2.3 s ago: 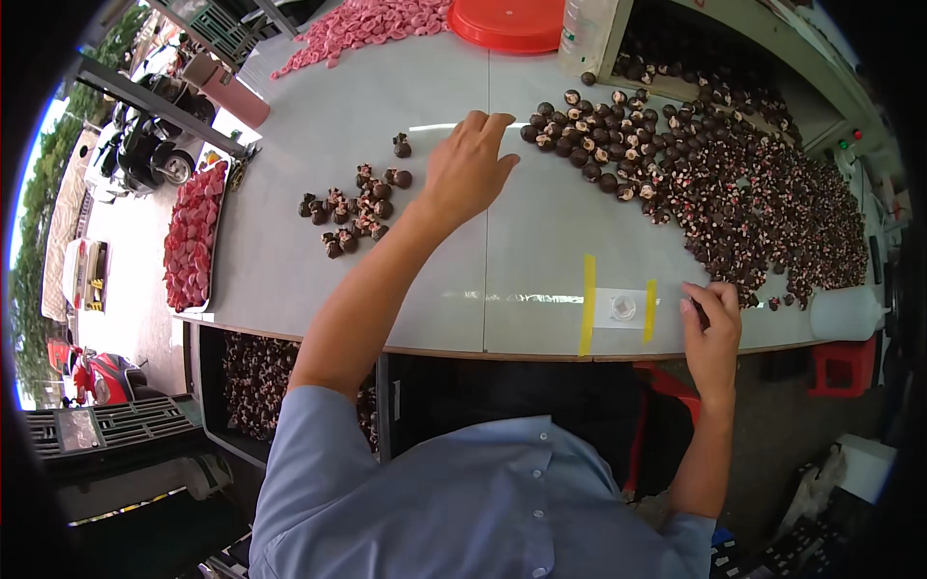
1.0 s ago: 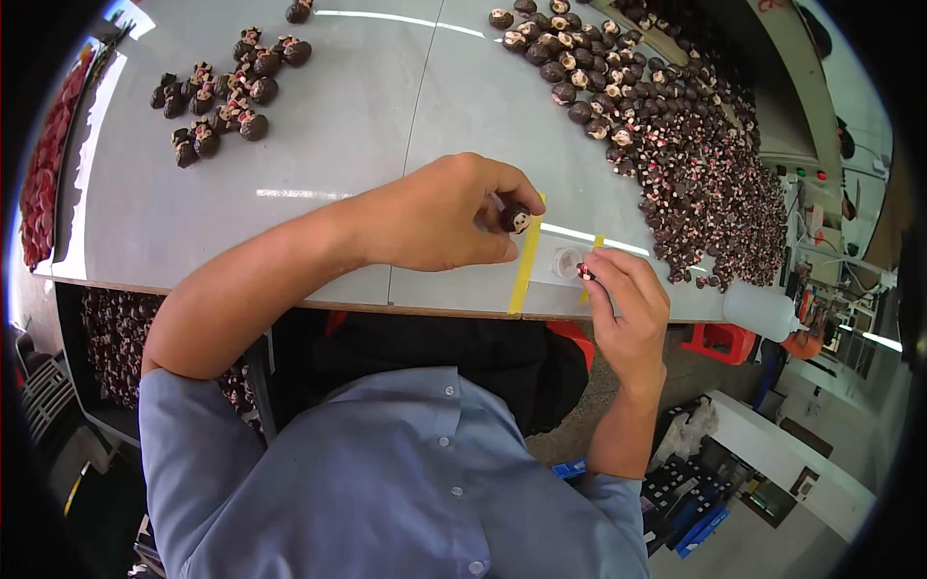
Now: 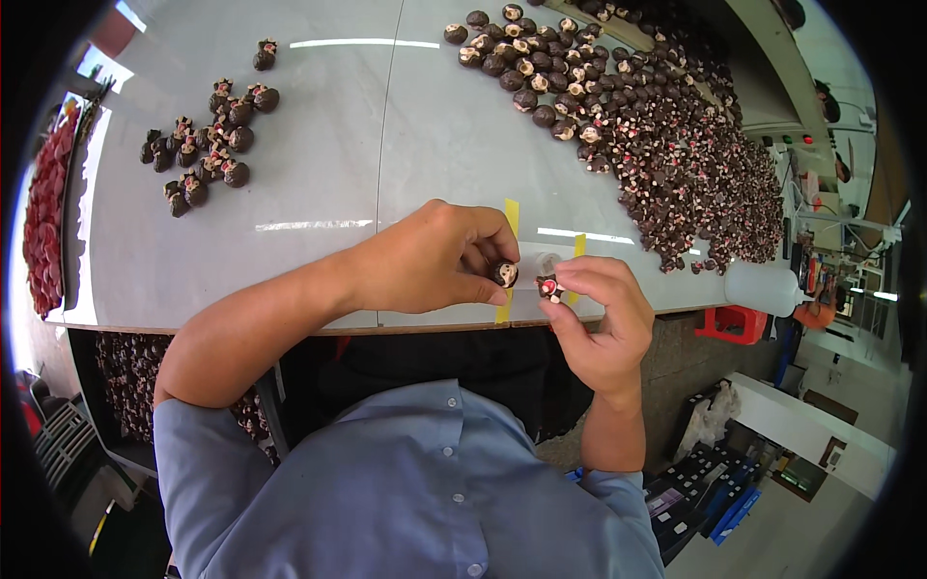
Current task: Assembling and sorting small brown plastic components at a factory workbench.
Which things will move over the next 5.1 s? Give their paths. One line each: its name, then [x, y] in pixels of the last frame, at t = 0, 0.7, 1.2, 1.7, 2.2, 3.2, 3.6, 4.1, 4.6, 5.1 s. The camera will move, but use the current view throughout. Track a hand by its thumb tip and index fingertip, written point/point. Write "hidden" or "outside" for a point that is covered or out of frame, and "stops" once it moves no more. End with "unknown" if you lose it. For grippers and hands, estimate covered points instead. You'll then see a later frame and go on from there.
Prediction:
brown doll head: [504, 272] [504, 276] [499, 286] [366, 130] [303, 113] stops
small brown and pink doll body: [549, 288] [528, 285] [517, 275] [351, 117] [295, 100] stops
brown doll head: [526, 100] [526, 100] [526, 100] [526, 100] [526, 100] [481, 227] [486, 233] [490, 245] [493, 247] [507, 258]
small brown and pink doll body: hidden hidden hidden hidden [628, 236] [602, 260] [589, 276] [572, 274] [567, 274] [573, 279]
left hand: [498, 299]/[505, 262] [497, 303]/[501, 264] [497, 312]/[509, 270] [378, 139]/[334, 125] [475, 118]/[488, 75] [472, 243]/[477, 214] [484, 255]/[496, 231] [485, 266]/[505, 234] [493, 270]/[503, 239] [501, 284]/[513, 247]
right hand: [546, 298]/[564, 277] [530, 293]/[537, 272] [530, 286]/[563, 258] [644, 235]/[657, 226] [616, 236]/[629, 223] [591, 269]/[601, 245] [587, 282]/[594, 259] [580, 281]/[578, 257] [576, 280]/[572, 257] [580, 287]/[580, 261]

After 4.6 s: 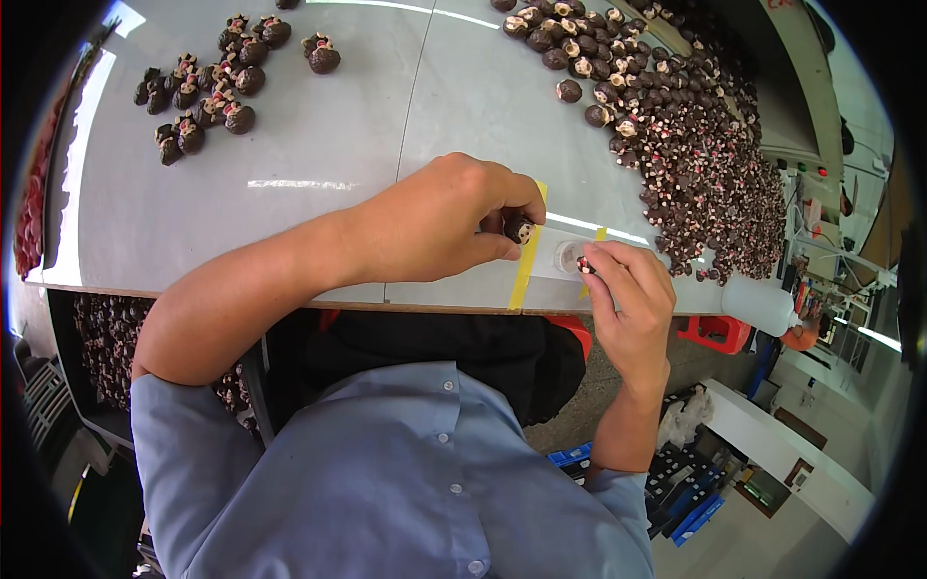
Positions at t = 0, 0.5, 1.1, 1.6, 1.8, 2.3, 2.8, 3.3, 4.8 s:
brown doll head: [519, 229] [532, 242] [534, 257] [526, 255] [527, 267] [473, 185] [411, 130] [349, 81] [349, 81]
small brown and pink doll body: [585, 265] [593, 271] [562, 266] [548, 262] [549, 262] [466, 163] [410, 108] [356, 61] [356, 61]
brown doll head: [568, 91] [568, 91] [568, 91] [568, 91] [568, 91] [568, 91] [568, 91] [534, 136] [520, 239]
small brown and pink doll body: hidden hidden hidden hidden hidden [655, 238] [628, 227] [621, 236] [590, 265]
left hand: [512, 253]/[525, 221] [519, 268]/[534, 231] [522, 282]/[537, 244] [511, 275]/[533, 238] [519, 294]/[551, 243] [465, 191]/[439, 160] [478, 92]/[470, 37] [525, 138]/[530, 113] [511, 256]/[526, 232]
right hand: [590, 271]/[591, 248] [595, 280]/[601, 254] [555, 274]/[573, 253] [544, 274]/[559, 250] [538, 273]/[573, 236] [642, 228]/[660, 218] [621, 223]/[633, 214] [609, 240]/[614, 218] [594, 276]/[596, 250]

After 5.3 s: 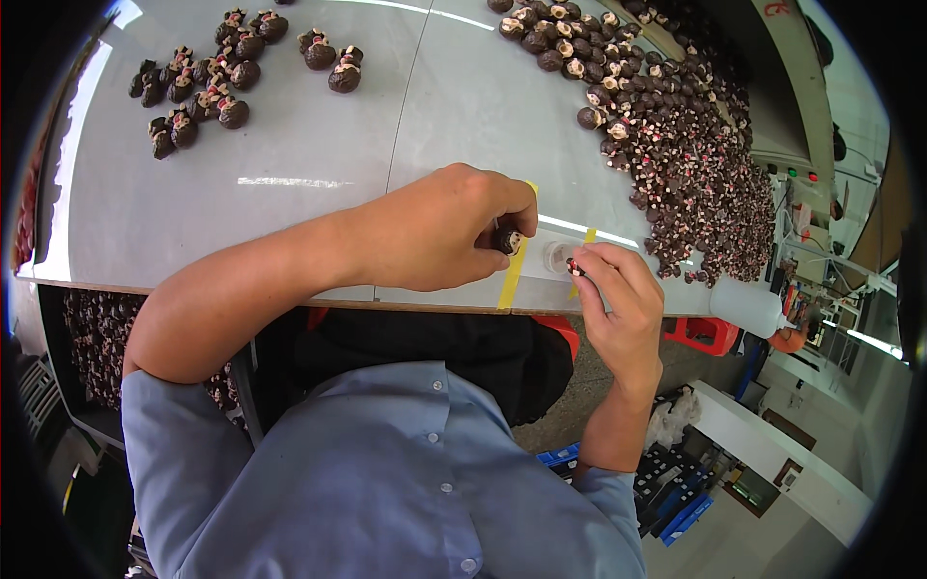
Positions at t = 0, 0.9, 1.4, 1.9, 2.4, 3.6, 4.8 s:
brown doll head: [507, 240] [519, 256] [519, 254] [519, 270] [436, 108] hidden hidden
small brown and pink doll body: [575, 266] [557, 275] [538, 271] [532, 261] [416, 92] hidden hidden
brown doll head: [500, 3] [500, 3] [500, 3] [500, 3] [500, 3] [485, 10] [510, 229]
small brown and pink doll body: hidden hidden hidden hidden [633, 194] [595, 224] [578, 267]
left hand: [499, 260]/[515, 234] [507, 278]/[520, 246] [503, 278]/[517, 245] [503, 294]/[541, 251] [441, 122]/[409, 96] [486, 28]/[486, 15] [503, 245]/[529, 221]
right hand: [582, 277]/[581, 252] [551, 284]/[572, 265] [539, 277]/[552, 257] [529, 275]/[572, 239] [631, 192]/[643, 194] [595, 231]/[607, 207] [580, 275]/[584, 249]

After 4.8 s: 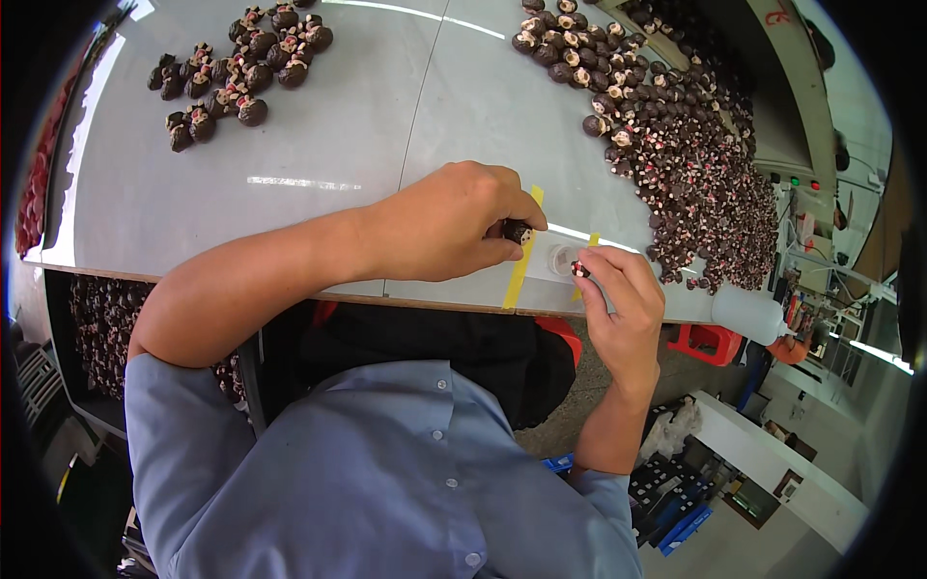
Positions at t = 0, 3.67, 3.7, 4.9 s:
brown doll head: [516, 230] [357, 63] stops
small brown and pink doll body: [581, 269] [362, 46] stops
brown doll head: [594, 126] [513, 195] [513, 194] [522, 232]
small brown and pink doll body: hidden [619, 255] [620, 254] [579, 268]
left hand: [508, 246]/[534, 224] [502, 208]/[510, 184] [503, 210]/[509, 188] [512, 254]/[520, 226]
right hand: [583, 278]/[586, 253] [602, 259]/[618, 239] [602, 261]/[619, 240] [583, 275]/[584, 251]

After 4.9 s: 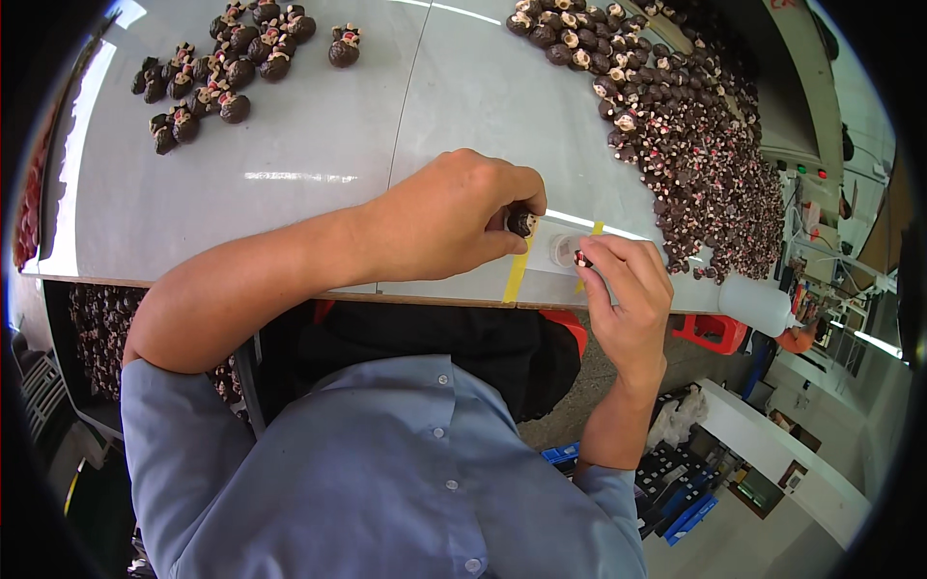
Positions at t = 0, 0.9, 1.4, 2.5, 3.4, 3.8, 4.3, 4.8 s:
brown doll head: [521, 223] [531, 248] [528, 251] [368, 42] [342, 34] stops
small brown and pink doll body: [582, 259] [555, 257] [549, 261] [362, 24] [336, 19] stops
brown doll head: [624, 122] [624, 122] [624, 122] [624, 122] [559, 155] [521, 176] [516, 199] [520, 222]
small brown and pink doll body: hidden hidden hidden [658, 246] [627, 244] [637, 238] [623, 251] [589, 260]
left hand: [512, 246]/[520, 217] [516, 268]/[527, 236] [509, 276]/[528, 244] [377, 48]/[339, 21] [585, 115]/[615, 111] [507, 190]/[524, 162] [511, 217]/[526, 191] [514, 246]/[536, 213]
right hand: [587, 266]/[588, 242] [547, 267]/[566, 247] [543, 271]/[558, 247] [654, 244]/[667, 239] [616, 234]/[634, 241] [625, 235]/[634, 227] [617, 259]/[628, 234] [591, 267]/[598, 244]

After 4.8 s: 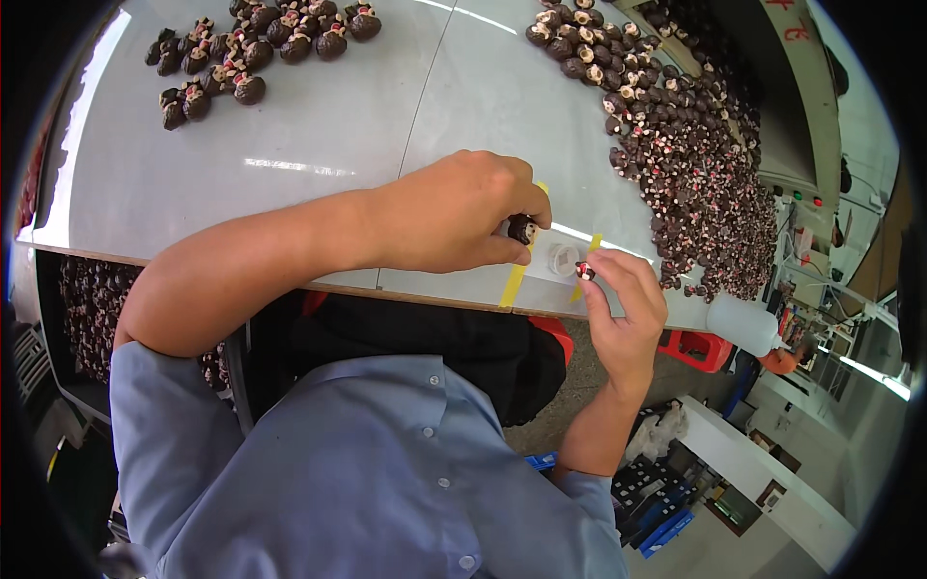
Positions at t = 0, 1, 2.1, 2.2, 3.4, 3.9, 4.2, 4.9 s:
brown doll head: [523, 229] [534, 255] [527, 271] [520, 271] hidden hidden hidden hidden
small brown and pink doll body: [585, 271] [593, 283] [542, 263] [533, 257] hidden hidden hidden hidden
bunch of brown and pink doll bodies: [684, 149] [684, 149] [684, 149] [684, 149] [654, 175] [639, 171] [619, 177] [601, 191]
left hand: [515, 252]/[538, 221] [525, 280]/[533, 242] [517, 304]/[546, 255] [512, 298]/[535, 250] [389, 44]/outside [382, 40]/outside [387, 37]/outside [576, 4]/outside
right hand: [587, 278]/[596, 256] [585, 288]/[603, 265] [544, 275]/[576, 256] [555, 273]/[586, 258] [626, 174]/[667, 152] [609, 144]/[651, 112] [595, 177]/[630, 135] [651, 67]/[670, 61]

